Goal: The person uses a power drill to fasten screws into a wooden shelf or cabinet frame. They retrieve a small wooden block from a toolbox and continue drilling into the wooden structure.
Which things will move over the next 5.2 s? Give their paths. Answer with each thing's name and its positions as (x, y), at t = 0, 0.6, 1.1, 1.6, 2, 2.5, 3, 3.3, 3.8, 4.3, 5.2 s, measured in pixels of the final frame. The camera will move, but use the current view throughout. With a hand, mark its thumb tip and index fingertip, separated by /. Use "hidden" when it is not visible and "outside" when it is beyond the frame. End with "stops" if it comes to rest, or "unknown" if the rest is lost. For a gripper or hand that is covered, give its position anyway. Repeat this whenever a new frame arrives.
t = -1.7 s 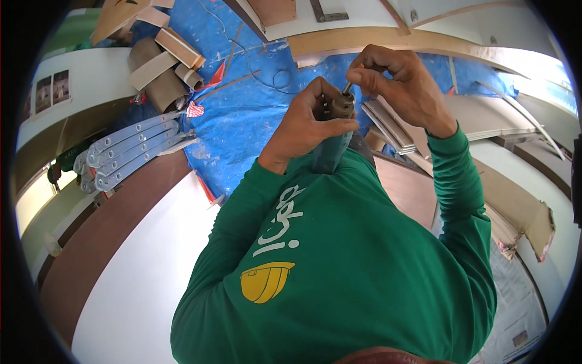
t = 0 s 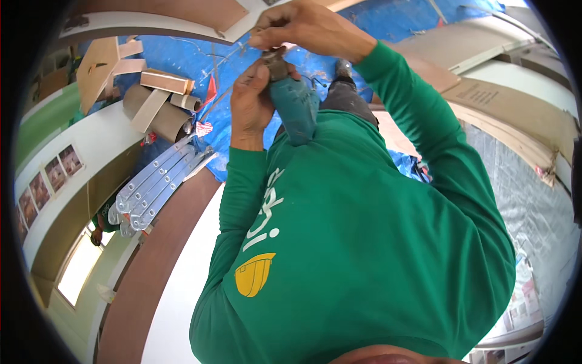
teal corded power drill: (294, 105) (260, 114) (238, 128) (247, 122) (266, 88) (314, 51) (309, 55) (313, 46) (322, 35) (328, 41) (336, 40)
drill bit with orange collar: hidden (210, 38) (178, 68) (181, 69) (195, 59) (239, 16) (229, 14) outside outside outside outside
metal chuck key on a string: hidden hidden hidden hidden hidden outside (264, 1) outside outside outside outside
left hand: (265, 66)/(285, 54) (205, 72)/(241, 46) (176, 102)/(207, 71) (183, 97)/(208, 66) (203, 78)/(221, 54) (255, 32)/(265, 18) (246, 34)/(259, 18) (242, 19)/(263, 0) outside outside outside
right hand: (263, 41)/(263, 37) (295, 102)/(290, 82) (374, 113)/(377, 113) (397, 106)/(389, 91) (421, 58)/(405, 49) outside outside outside outside outside outside

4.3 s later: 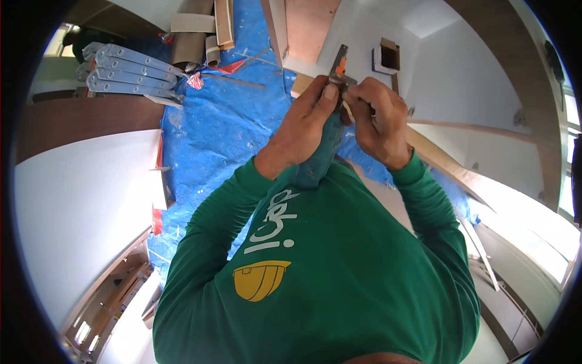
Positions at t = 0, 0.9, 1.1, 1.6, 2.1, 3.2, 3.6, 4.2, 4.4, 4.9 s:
teal corded power drill: (324, 150) (329, 151) (314, 134) (314, 135) (311, 134) (318, 154) (305, 159) (301, 149) stops
drill bit with orange collar: (342, 66) (365, 80) (327, 57) (324, 59) (327, 59) (319, 78) (305, 81) (315, 74) stops
metal chuck key on a string: (347, 89) (368, 107) (361, 114) (346, 91) (341, 89) (335, 110) (316, 107) (347, 114) (336, 102) (326, 99)
left hand: (334, 83)/(349, 87) (351, 101)/(351, 103) (318, 80)/(329, 86) (306, 75)/(330, 90) (307, 77)/(328, 89) (322, 92)/(333, 99) (303, 91)/(317, 104) (298, 84)/(320, 97) (296, 79)/(324, 97) (297, 79)/(323, 99)
right hand: (347, 100)/(351, 94) (376, 123)/(374, 111) (375, 127)/(373, 120) (356, 101)/(358, 92) (352, 101)/(349, 93) (332, 122)/(349, 110) (304, 114)/(325, 113) (349, 122)/(357, 115) (338, 109)/(345, 103) (329, 108)/(333, 100)

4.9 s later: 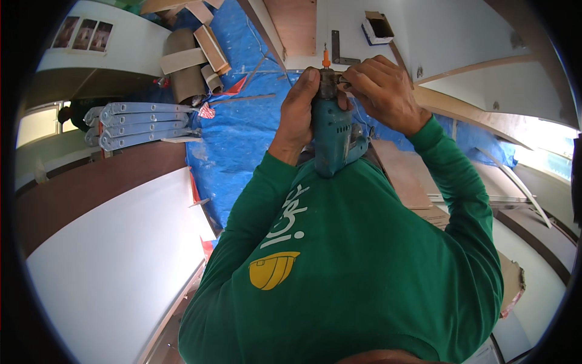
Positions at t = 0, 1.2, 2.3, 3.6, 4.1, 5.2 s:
teal corded power drill: (332, 134) (329, 134) (309, 138) (310, 139) (317, 133) (311, 132)
drill bit with orange collar: (326, 58) (320, 62) hidden hidden hidden (312, 74)
metal chuck key on a string: (343, 80) (335, 88) (370, 112) hidden hidden hidden
left hand: (309, 71)/(339, 83) (323, 73)/(339, 79) (295, 86)/(304, 99) (304, 84)/(314, 102) (316, 79)/(323, 95) (308, 75)/(318, 90)
right hand: (348, 88)/(350, 79) (342, 91)/(347, 79) (372, 110)/(369, 112) (358, 174)/(357, 173) (364, 172)/(359, 169) (361, 171)/(358, 166)

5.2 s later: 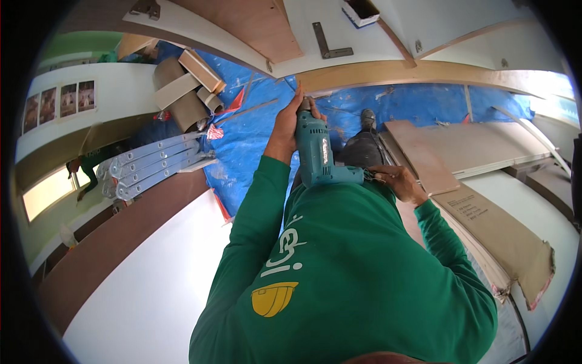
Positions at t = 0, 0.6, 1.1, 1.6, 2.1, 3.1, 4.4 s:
teal corded power drill: (315, 150) (310, 149) (342, 122) (365, 94) (343, 57) (337, 50) (342, 50)
drill bit with orange collar: (300, 87) hidden hidden (327, 70) (309, 47) (303, 46) (302, 52)
left hand: (296, 89)/(311, 103) (290, 89)/(304, 104) (309, 77)/(322, 87) (310, 80)/(305, 76) (285, 50)/(277, 47) (286, 66)/(281, 59) (282, 52)/(275, 61)
right hand: (376, 176)/(372, 170) (377, 175)/(373, 170) (345, 154)/(357, 115) (373, 110)/(373, 83) (354, 67)/(348, 50) (349, 58)/(343, 43) (351, 51)/(349, 50)

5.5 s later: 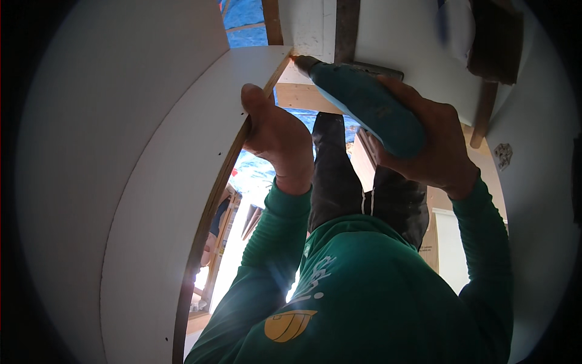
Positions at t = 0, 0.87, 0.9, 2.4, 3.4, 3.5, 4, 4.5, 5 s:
teal corded power drill: (366, 103) (363, 99) (363, 98) (291, 209) (248, 276) (249, 278) (251, 278) (249, 283) (240, 304)
drill bit with orange collar: (293, 57) (290, 60) (289, 59) (271, 168) (200, 271) (204, 274) (201, 276) (192, 279) (187, 315)
left hand: (248, 89)/(238, 89) (253, 87)/(244, 90) (253, 86)/(243, 89) (276, 180)/(296, 178) (200, 271)/(239, 269) (201, 273)/(240, 273) (200, 274)/(243, 273) (194, 275)/(233, 280) (188, 303)/(221, 313)
right hand: (381, 145)/(377, 82) (381, 136)/(375, 76) (381, 134)/(375, 76) (334, 230)/(345, 212) (326, 244)/(319, 234) (329, 249)/(320, 241) (333, 254)/(330, 248) (337, 269)/(335, 271) (342, 294)/(344, 289)

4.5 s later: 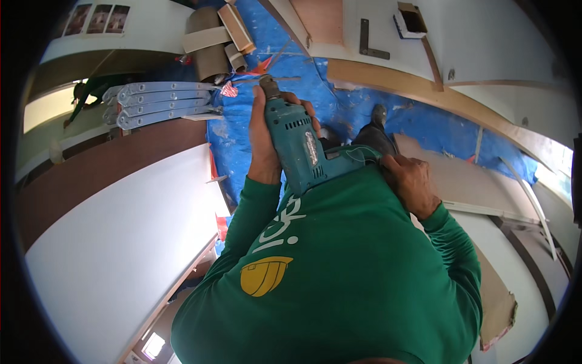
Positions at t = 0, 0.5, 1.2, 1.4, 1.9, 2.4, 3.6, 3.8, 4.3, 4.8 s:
teal corded power drill: (296, 144) (279, 159) (307, 160) (316, 162) (338, 146) (344, 139) (326, 143) (302, 146) (308, 173) (297, 173)
drill bit with orange collar: (262, 70) (233, 72) (256, 54) (262, 53) (308, 47) (331, 39) (304, 51) (248, 97) (245, 215) (236, 210)
metal chuck key on a string: hidden hidden hidden hidden hidden hidden hidden (374, 125) (417, 104) hidden
left hand: (251, 89)/(296, 101) (219, 100)/(273, 105) (247, 86)/(309, 105) (256, 93)/(316, 110) (306, 79)/(346, 100) (321, 67)/(353, 96) (319, 71)/(351, 96) (340, 83)/(361, 95) (383, 127)/(392, 104) (392, 126)/(397, 118)
right hand: (387, 170)/(387, 164) (406, 169)/(405, 168) (384, 163)/(379, 152) (377, 151)/(377, 140) (377, 136)/(384, 130) (385, 139)/(379, 130) (360, 123)/(366, 120) (385, 120)/(389, 117) (399, 131)/(406, 121) (400, 121)/(406, 116)

